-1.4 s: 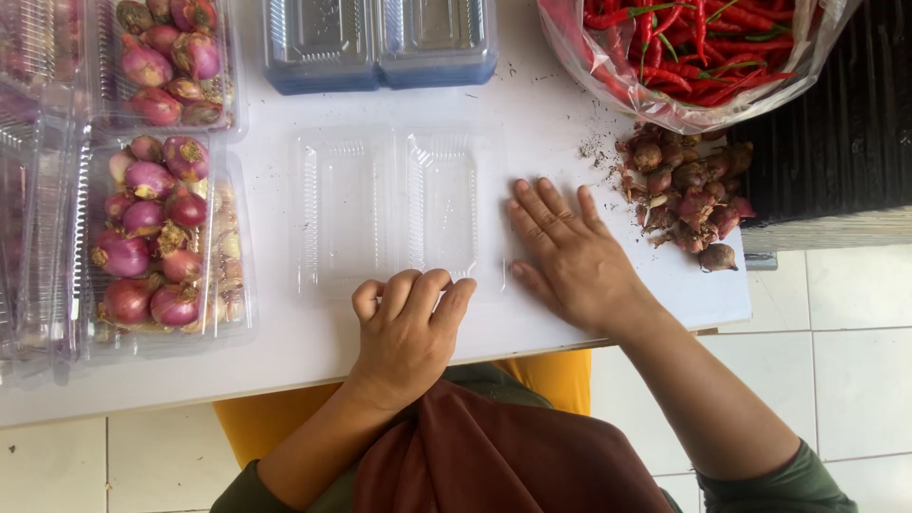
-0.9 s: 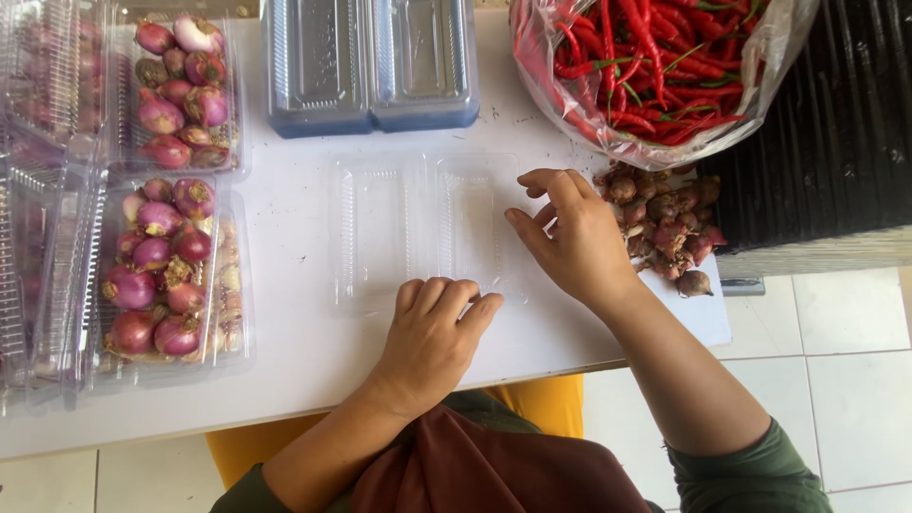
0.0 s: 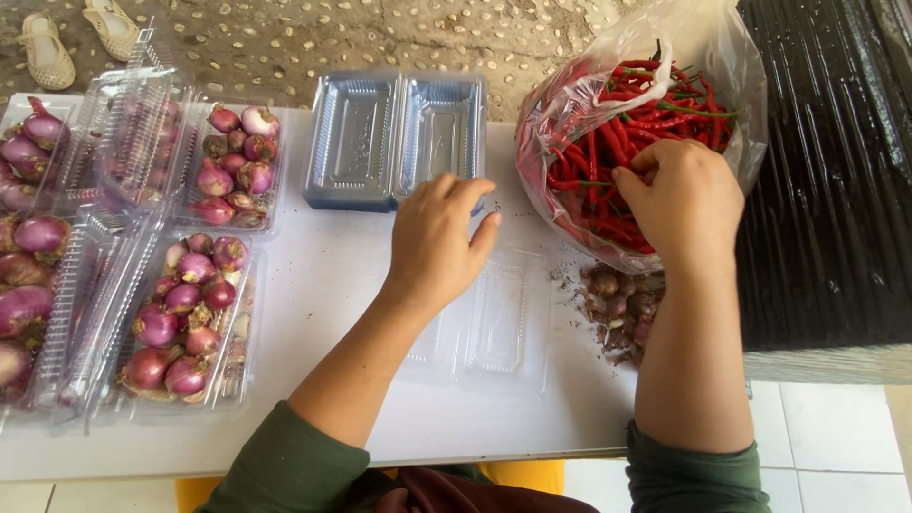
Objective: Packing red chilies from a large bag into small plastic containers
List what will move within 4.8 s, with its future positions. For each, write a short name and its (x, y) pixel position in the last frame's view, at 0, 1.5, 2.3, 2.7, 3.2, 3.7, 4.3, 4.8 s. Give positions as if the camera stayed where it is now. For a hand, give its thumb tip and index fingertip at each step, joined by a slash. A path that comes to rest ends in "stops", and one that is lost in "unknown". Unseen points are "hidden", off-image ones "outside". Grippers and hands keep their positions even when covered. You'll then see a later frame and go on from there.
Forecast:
clear plastic clamshell container: (473, 313) (451, 296) (430, 296) (423, 293) stops
long red chili: hidden (491, 326) (516, 340) (504, 322) (484, 302) (488, 308) (487, 298) (502, 334)
left hand: (493, 215)/(490, 189) (488, 259)/(491, 249) (479, 273)/(474, 263) (476, 267)/(474, 260) (465, 249)/(464, 250) (476, 301)/(471, 256) (456, 269)/(464, 260) (491, 296)/(470, 284)
right hand: (621, 173)/(642, 172) (521, 282)/(526, 288) (511, 283)/(509, 283) (495, 268)/(492, 259) (496, 255)/(481, 246) (500, 257)/(484, 251) (504, 243)/(498, 232) (507, 276)/(495, 281)

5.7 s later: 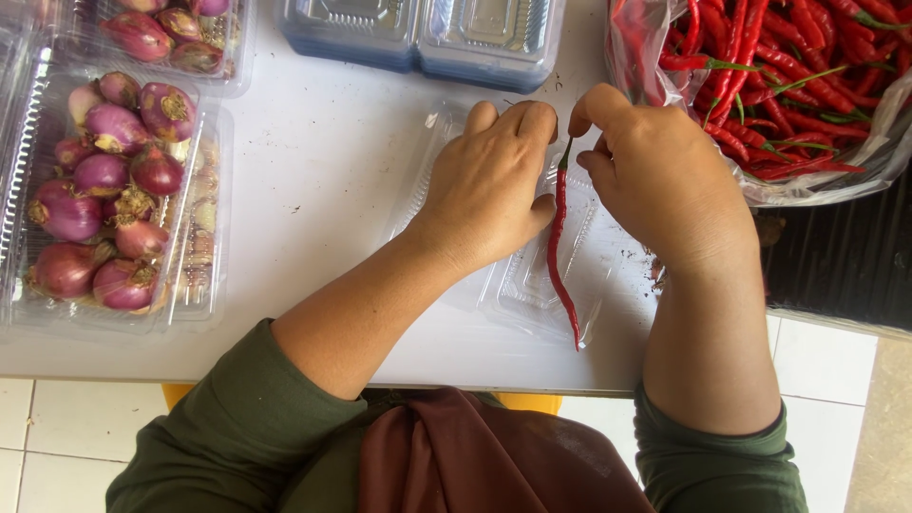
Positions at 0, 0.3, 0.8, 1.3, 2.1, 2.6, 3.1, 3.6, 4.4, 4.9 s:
clear plastic clamshell container: (502, 221) (494, 228) (472, 224) (471, 219) (477, 216) (480, 214) (479, 212) (474, 206) (510, 213) (504, 216)
long red chili: (553, 256) (546, 257) (509, 248) (511, 253) (517, 260) (518, 256) (519, 258) (515, 250) (524, 247) (525, 246)
short red chili: hidden hidden hidden hidden hidden hidden hidden hidden (773, 63) (789, 127)
left hand: (536, 197)/(536, 151) (523, 183)/(531, 141) (527, 190)/(511, 151) (519, 187)/(532, 155) (502, 186)/(535, 187) (509, 181)/(549, 172) (533, 232)/(551, 164) (507, 214)/(556, 144) (541, 219)/(564, 156) (533, 203)/(555, 153)
right hand: (604, 158)/(584, 127) (560, 137)/(578, 111) (582, 134)/(573, 129) (595, 168)/(587, 166) (513, 315)/(545, 306) (530, 292)/(548, 291) (535, 292)/(552, 284) (531, 280)/(538, 246) (736, 56)/(770, 33) (801, 151)/(832, 154)

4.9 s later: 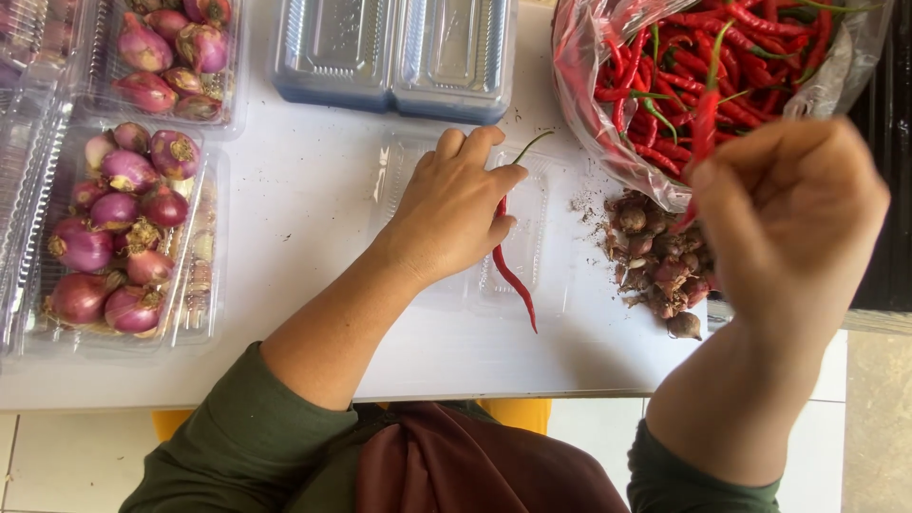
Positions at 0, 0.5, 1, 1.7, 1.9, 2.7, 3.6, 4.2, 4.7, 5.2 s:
short red chili: (703, 143) (509, 249) (518, 248) stops
red chili: hidden hidden (688, 119) (706, 25) (664, 88) hidden hidden hidden hidden hidden
curved red chili: hidden hidden hidden hidden hidden hidden hidden hidden (665, 114) (610, 131)
left hand: (505, 220)/(520, 176) (505, 214)/(508, 177) (522, 226)/(522, 175) (519, 221)/(519, 175) (518, 221)/(520, 175) (519, 224)/(515, 181) (505, 197)/(518, 188) (499, 222)/(495, 192) (496, 206)/(495, 200) (525, 190)/(511, 176)
right hand: (707, 160)/(728, 161) (527, 246)/(520, 234) (669, 122)/(673, 106) (779, 40)/(785, 42) (775, 26)/(785, 35) (632, 131)/(640, 133) (572, 220)/(529, 186) (539, 260)/(541, 244) (670, 128)/(690, 99) (842, 66)/(825, 57)

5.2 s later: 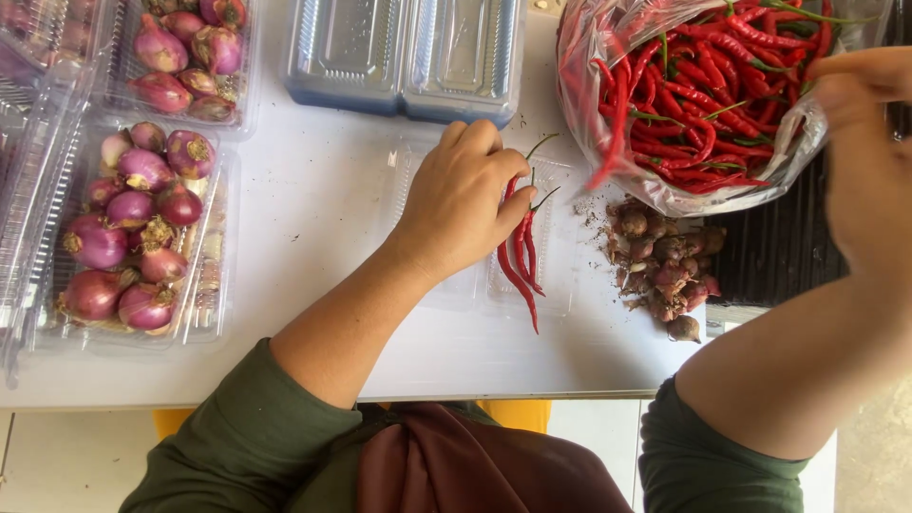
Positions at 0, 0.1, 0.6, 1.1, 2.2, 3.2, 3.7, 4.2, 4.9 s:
curved red chili: (616, 135) (605, 145) (663, 153) (558, 217) (533, 221) (526, 223) (547, 246) stops
thin red chili: hidden hidden hidden hidden hidden hidden hidden (718, 93) (576, 216)
left hand: (531, 191)/(518, 178) (528, 185)/(515, 177) (521, 191)/(511, 182) (525, 179)/(528, 177) (512, 203)/(503, 203) (512, 211)/(507, 206) (620, 145)/(625, 140) (683, 89)/(692, 65) (591, 150)/(587, 133)
right hand: (840, 76)/(823, 67) (720, 114)/(719, 111) (670, 109)/(669, 127) (558, 229)/(556, 228) (526, 244)/(538, 224) (536, 244)/(537, 225) (710, 133)/(711, 116) (744, 104)/(735, 84) (575, 209)/(609, 199)

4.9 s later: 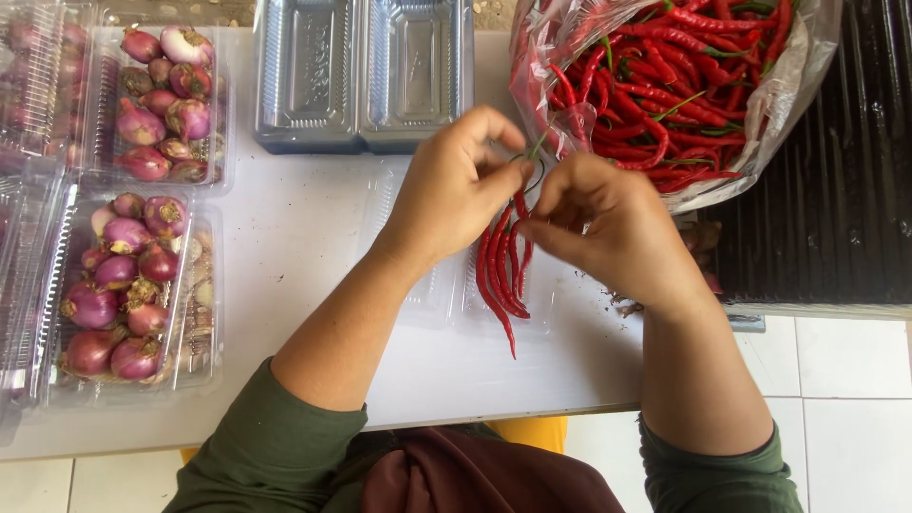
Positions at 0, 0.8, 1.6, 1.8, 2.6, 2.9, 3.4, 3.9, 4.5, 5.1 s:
thin red chili: (526, 235) (527, 268) stops
small red chili: hidden (650, 145) (567, 210) (536, 242) (513, 260) (513, 260) (513, 260) (513, 260) hidden hidden
red chili: hidden hidden hidden hidden hidden hidden (663, 132) (602, 166) (544, 250) (518, 273)
left hand: (531, 169)/(524, 153) (532, 179)/(533, 176) (528, 174)/(538, 169) (518, 172)/(528, 169) (525, 178)/(556, 129) (510, 174)/(571, 126) (509, 185)/(548, 152) (538, 160)/(556, 155) (538, 254)/(561, 237) (509, 272)/(533, 250)
right hand: (522, 228)/(549, 216) (646, 138)/(649, 121) (576, 192)/(557, 197) (539, 223)/(518, 233) (647, 127)/(634, 115) (646, 149)/(645, 117) (661, 132)/(666, 129) (621, 178)/(646, 166) (583, 211)/(570, 217) (530, 284)/(546, 297)

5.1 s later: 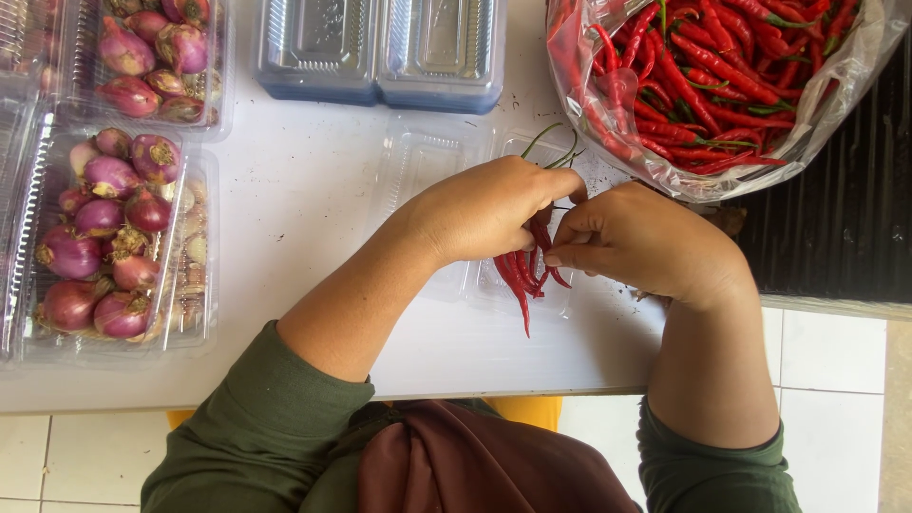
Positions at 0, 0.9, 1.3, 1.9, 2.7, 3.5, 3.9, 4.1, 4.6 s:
red chili: hidden hidden hidden (617, 120) (625, 245) (498, 257) (497, 246) stops
red chili: hidden hidden hidden hidden hidden hidden hidden (665, 131) (691, 82)
left hand: (531, 244)/(560, 222) (538, 223)/(528, 224) (523, 224)/(533, 223) (552, 222)/(541, 216) (518, 154)/(534, 156) (505, 184)/(507, 183) (511, 201)/(499, 199) (510, 197)/(506, 198) (510, 201)/(514, 202)
right hand: (553, 258)/(568, 273) (683, 100)/(685, 88) (658, 111)/(648, 91) (651, 124)/(612, 89) (583, 216)/(583, 219) (511, 238)/(495, 238) (698, 129)/(672, 109) (685, 138)/(671, 112) (720, 79)/(774, 71)

